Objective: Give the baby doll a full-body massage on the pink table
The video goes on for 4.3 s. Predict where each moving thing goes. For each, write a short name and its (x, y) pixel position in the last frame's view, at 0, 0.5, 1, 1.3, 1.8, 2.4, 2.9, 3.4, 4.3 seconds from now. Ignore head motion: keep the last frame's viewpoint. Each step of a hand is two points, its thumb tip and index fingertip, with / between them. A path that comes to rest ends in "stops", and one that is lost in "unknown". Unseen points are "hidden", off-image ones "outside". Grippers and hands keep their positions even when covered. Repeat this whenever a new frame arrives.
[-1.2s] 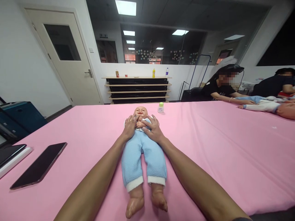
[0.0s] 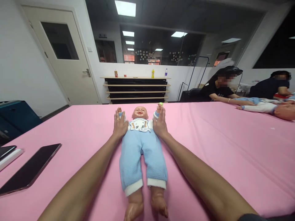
right hand: (154, 119)/(162, 108) (146, 121)/(148, 118) (152, 120)/(152, 112) (161, 118)/(170, 105) (167, 137)/(167, 136) (176, 119)/(174, 122) (157, 112)/(159, 111) unknown

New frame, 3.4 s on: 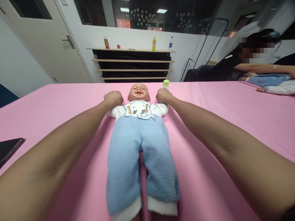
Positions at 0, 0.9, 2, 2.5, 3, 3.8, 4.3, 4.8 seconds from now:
left hand: (121, 100)/(119, 100) (105, 140)/(102, 134) unknown

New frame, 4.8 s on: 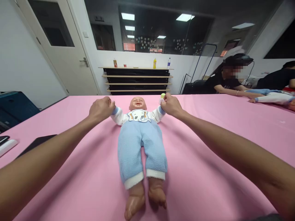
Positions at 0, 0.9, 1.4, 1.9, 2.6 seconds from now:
baby doll in blue and white outfit: (141, 136) (140, 136) (139, 130) stops
left hand: (114, 103)/(111, 105) (110, 107)/(106, 110) (98, 100)/(95, 107) (102, 111)/(101, 119) (136, 184)/(128, 160)
right hand: (164, 102)/(165, 100) (169, 105)/(168, 107) (174, 103)/(175, 105) (175, 111)/(175, 113) (175, 111)/(174, 114)

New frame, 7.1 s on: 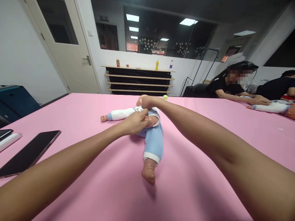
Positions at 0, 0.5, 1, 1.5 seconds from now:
left hand: (150, 120)/(146, 121) (112, 161)/(105, 166) (119, 132)/(114, 134) (147, 123)/(143, 124)

